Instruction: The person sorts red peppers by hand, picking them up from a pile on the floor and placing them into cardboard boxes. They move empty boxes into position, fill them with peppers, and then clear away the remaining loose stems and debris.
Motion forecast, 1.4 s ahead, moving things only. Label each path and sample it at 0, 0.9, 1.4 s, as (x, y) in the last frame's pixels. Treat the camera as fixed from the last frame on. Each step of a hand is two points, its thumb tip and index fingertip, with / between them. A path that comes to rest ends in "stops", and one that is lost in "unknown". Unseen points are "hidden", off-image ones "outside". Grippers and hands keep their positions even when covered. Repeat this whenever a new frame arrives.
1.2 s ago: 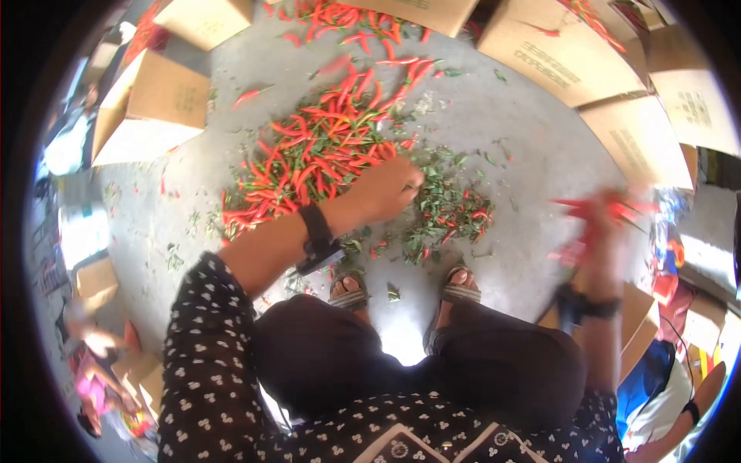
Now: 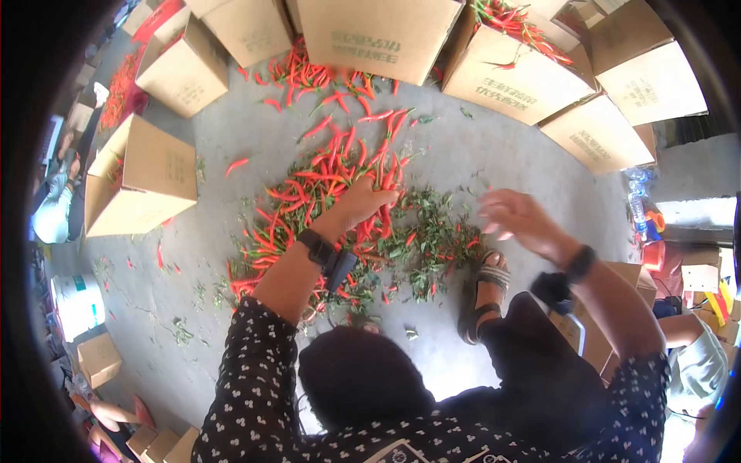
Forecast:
bunch of red peppers: (384, 197) (458, 195) (502, 194)
left hand: (396, 202)/(392, 194) (450, 162)/(459, 155) (440, 131)/(436, 112)
right hand: (489, 211)/(483, 205) (449, 179)/(445, 184) (494, 185)/(491, 186)

